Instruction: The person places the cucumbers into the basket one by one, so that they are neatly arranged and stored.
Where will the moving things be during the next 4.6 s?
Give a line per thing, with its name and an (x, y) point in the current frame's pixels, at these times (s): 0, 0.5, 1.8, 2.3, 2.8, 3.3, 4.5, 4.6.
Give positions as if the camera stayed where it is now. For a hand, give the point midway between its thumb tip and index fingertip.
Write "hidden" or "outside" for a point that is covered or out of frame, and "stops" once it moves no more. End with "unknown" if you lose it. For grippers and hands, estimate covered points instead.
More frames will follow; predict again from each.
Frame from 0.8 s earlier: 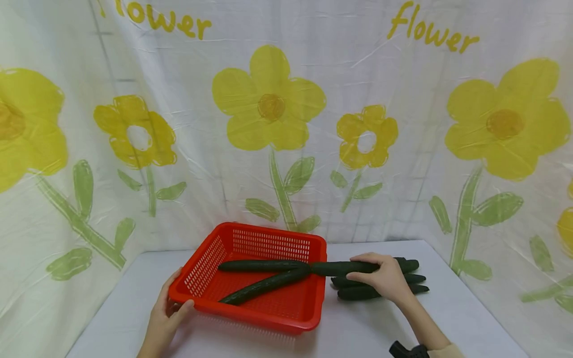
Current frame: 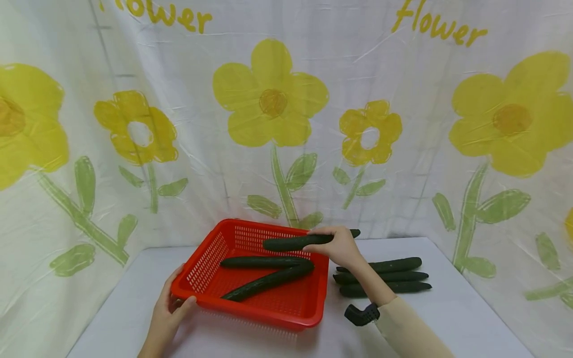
dark green cucumber: (310, 242) (283, 232) (263, 242) (264, 245) (267, 247) (270, 251) stops
right hand: (301, 242) (272, 233) (249, 242) (250, 245) (254, 244) (257, 238) (322, 244) (336, 251)

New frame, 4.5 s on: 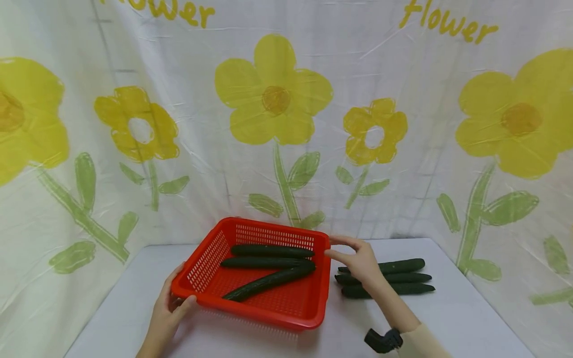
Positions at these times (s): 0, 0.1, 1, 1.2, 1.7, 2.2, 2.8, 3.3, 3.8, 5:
dark green cucumber: (388, 289) (388, 289) (388, 289) (388, 291) (389, 292) (390, 294) (390, 294) (391, 288) (390, 279) (365, 236)
right hand: (324, 244) (338, 251) (384, 285) (381, 289) (380, 293) (382, 295) (383, 293) (385, 287) (385, 277) (362, 236)

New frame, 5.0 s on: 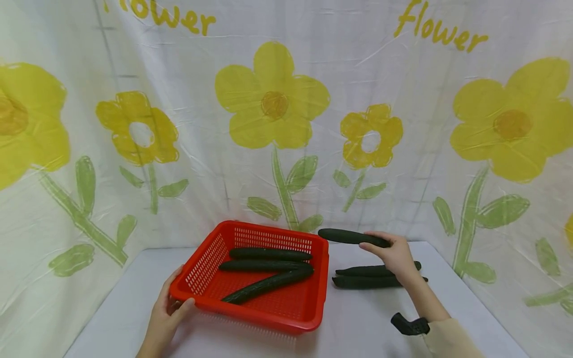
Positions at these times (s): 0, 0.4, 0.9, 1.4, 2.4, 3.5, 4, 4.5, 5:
dark green cucumber: (363, 239) (338, 237) (300, 227) (277, 223) (256, 250) (261, 273) stops
right hand: (359, 238) (333, 237) (295, 228) (272, 223) (249, 248) (251, 252) (253, 241) (302, 232) (352, 256)

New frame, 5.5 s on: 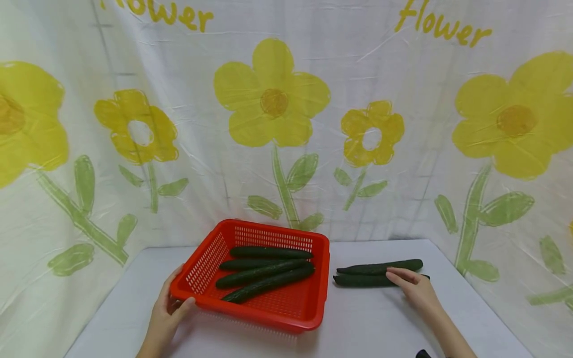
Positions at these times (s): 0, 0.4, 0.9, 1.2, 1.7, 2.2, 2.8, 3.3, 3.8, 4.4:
dark green cucumber: (381, 280) (381, 280) (384, 286) (387, 289) (387, 290) (387, 290) (387, 290) (389, 282) (393, 272) (384, 269)
right hand: (384, 271) (389, 275) (382, 287) (381, 286) (381, 288) (382, 288) (382, 287) (383, 282) (388, 271) (379, 268)

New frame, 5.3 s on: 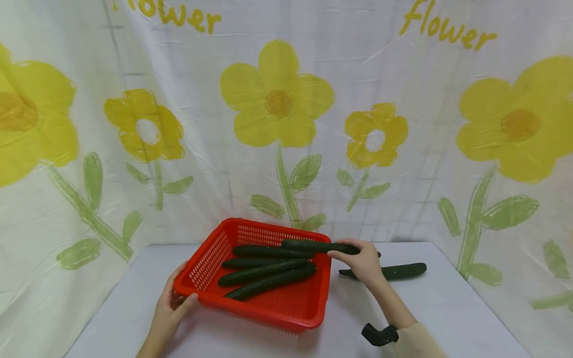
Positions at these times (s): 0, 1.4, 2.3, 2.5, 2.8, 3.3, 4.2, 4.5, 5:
dark green cucumber: (330, 248) (264, 237) (264, 254) (265, 255) (269, 260) stops
right hand: (327, 248) (260, 236) (259, 252) (260, 251) (263, 247) (265, 240) (336, 256) (344, 260) (377, 260)

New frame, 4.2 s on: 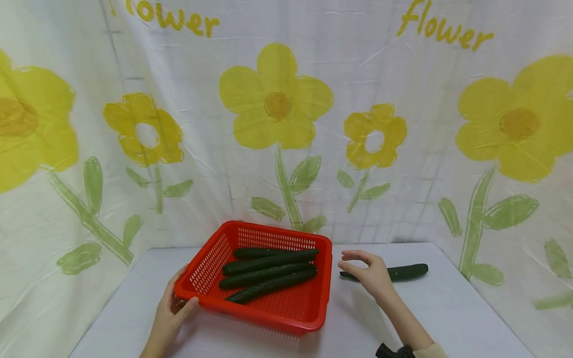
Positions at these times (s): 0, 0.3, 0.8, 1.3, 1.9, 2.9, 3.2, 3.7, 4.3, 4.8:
dark green cucumber with tapered tip: (387, 273) (387, 273) (387, 273) (387, 276) (388, 276) (395, 260) (402, 250) (394, 247) (341, 241) (299, 235)
right hand: (337, 257) (345, 261) (378, 261) (383, 272) (382, 276) (388, 259) (395, 250) (387, 247) (336, 243) (295, 236)

